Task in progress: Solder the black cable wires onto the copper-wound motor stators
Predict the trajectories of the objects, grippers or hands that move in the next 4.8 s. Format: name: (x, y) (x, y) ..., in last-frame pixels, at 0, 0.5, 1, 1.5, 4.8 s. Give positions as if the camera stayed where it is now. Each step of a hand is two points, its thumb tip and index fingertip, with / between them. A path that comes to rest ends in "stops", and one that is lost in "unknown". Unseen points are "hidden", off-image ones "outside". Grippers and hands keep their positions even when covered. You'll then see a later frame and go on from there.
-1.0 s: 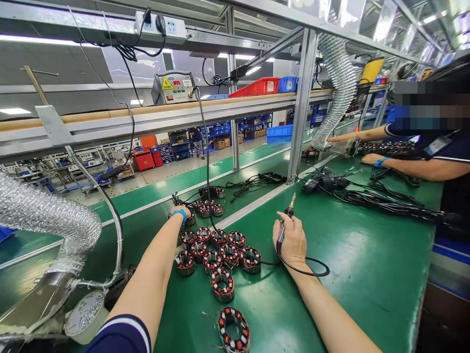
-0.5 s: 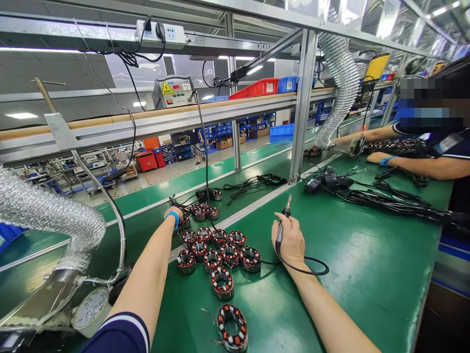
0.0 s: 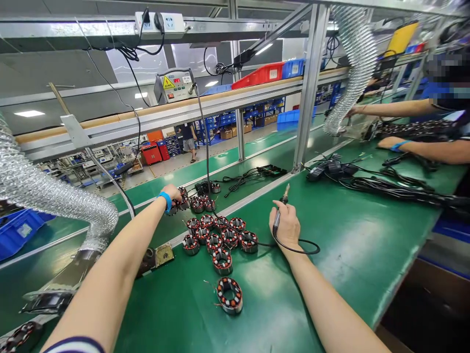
soldering iron: (278, 216) (276, 212) (278, 216) (277, 214) (279, 231)
bunch of copper-wound stators: (178, 201) (180, 277) (193, 296) stops
left hand: (182, 202)/(180, 197) (178, 281)/(192, 269) (194, 218)/(197, 218) (193, 212)/(188, 209) outside
right hand: (273, 209)/(274, 202) (273, 209)/(272, 202) (273, 210)/(272, 203) (273, 210)/(272, 204) (272, 223)/(271, 216)

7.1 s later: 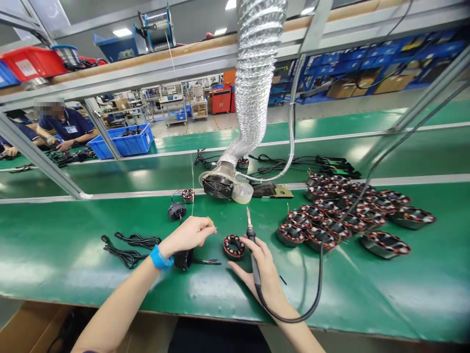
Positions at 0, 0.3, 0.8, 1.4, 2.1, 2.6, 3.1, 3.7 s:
soldering iron: (253, 253) (252, 252) (249, 249) (241, 243) (244, 238) (249, 238) (254, 237) (256, 240)
copper-wound stator: (234, 246) (237, 246) (232, 243) (231, 241) (233, 238) (238, 236) stops
left hand: (217, 230)/(215, 236) (233, 246)/(222, 251) (221, 237)/(213, 245) (228, 234)/(218, 239) (223, 249)/(216, 251) (235, 230)/(226, 237) (230, 258)/(225, 249) (235, 240)/(229, 243)
right hand: (234, 258)/(240, 238) (238, 257)/(240, 238) (245, 257)/(236, 237) (236, 252)/(227, 231) (232, 244)/(234, 224) (234, 239)/(236, 224) (237, 235)/(243, 222) (239, 238)/(244, 225)

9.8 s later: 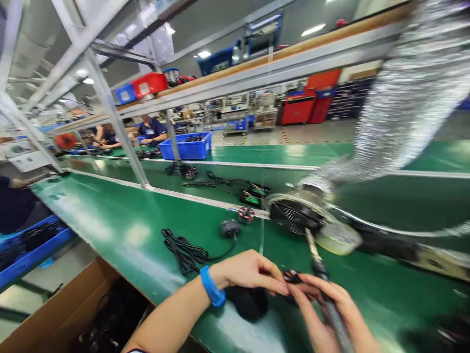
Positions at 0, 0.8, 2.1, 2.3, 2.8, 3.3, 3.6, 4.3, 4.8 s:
soldering iron: hidden (385, 332) (386, 336) (368, 323) (308, 285) (308, 284) (313, 288) (342, 314) outside
copper-wound stator: (294, 283) (312, 288) (312, 288) (312, 289) (292, 273) (297, 281) (300, 284) (298, 285) (305, 287)
black motor housing with cable: (248, 299) (253, 284) (253, 284) (253, 284) (252, 288) (252, 289) (252, 287) (251, 291) (255, 293)
thin solder wire: (262, 230) (253, 203) (252, 201) (253, 202) (252, 200) (255, 199) (254, 198) (255, 204) (257, 204)
left hand: (295, 297)/(285, 295) (284, 264)/(278, 270) (282, 263)/(275, 267) (283, 264)/(277, 268) (283, 272)/(279, 275) (285, 275)/(278, 275) (282, 272)/(277, 273) (283, 277)/(278, 279) (287, 276)/(279, 278)

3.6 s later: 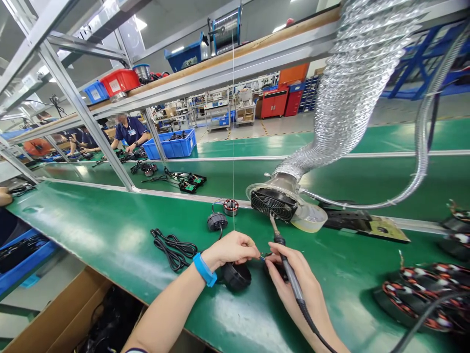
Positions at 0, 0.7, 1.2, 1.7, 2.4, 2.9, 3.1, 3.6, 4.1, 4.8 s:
soldering iron: (287, 267) (310, 285) (351, 323) (349, 316) (359, 318) (323, 295) (296, 276) (285, 276) (286, 280) (304, 284)
black motor housing with cable: (236, 275) (235, 278) (239, 279) (239, 279) (239, 279) (239, 279) (239, 279) (239, 282) (238, 286) (240, 286)
left hand: (261, 257)/(257, 258) (262, 261)/(259, 263) (266, 259)/(260, 262) (267, 258)/(260, 262) (266, 257)/(260, 262) (267, 258)/(261, 262) (267, 258)/(261, 262) (275, 267)/(263, 266) (271, 266)/(262, 267) (271, 265)/(260, 264)
right hand: (271, 259)/(269, 245) (290, 266)/(286, 253) (320, 289)/(302, 287) (323, 285)/(302, 284) (335, 286)/(311, 285) (303, 271)/(292, 262) (283, 263)/(277, 245) (276, 266)/(267, 251) (277, 272)/(268, 256) (288, 271)/(288, 259)

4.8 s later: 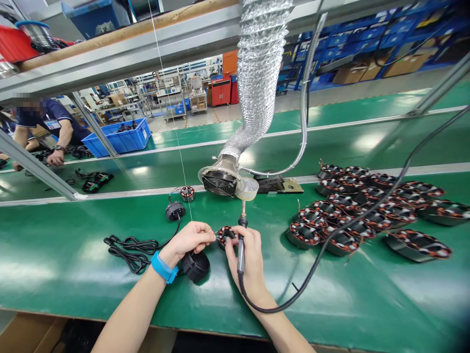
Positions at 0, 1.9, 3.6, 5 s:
left hand: (219, 238)/(212, 240) (221, 240)/(213, 244) (219, 240)/(210, 244) (212, 231)/(210, 236)

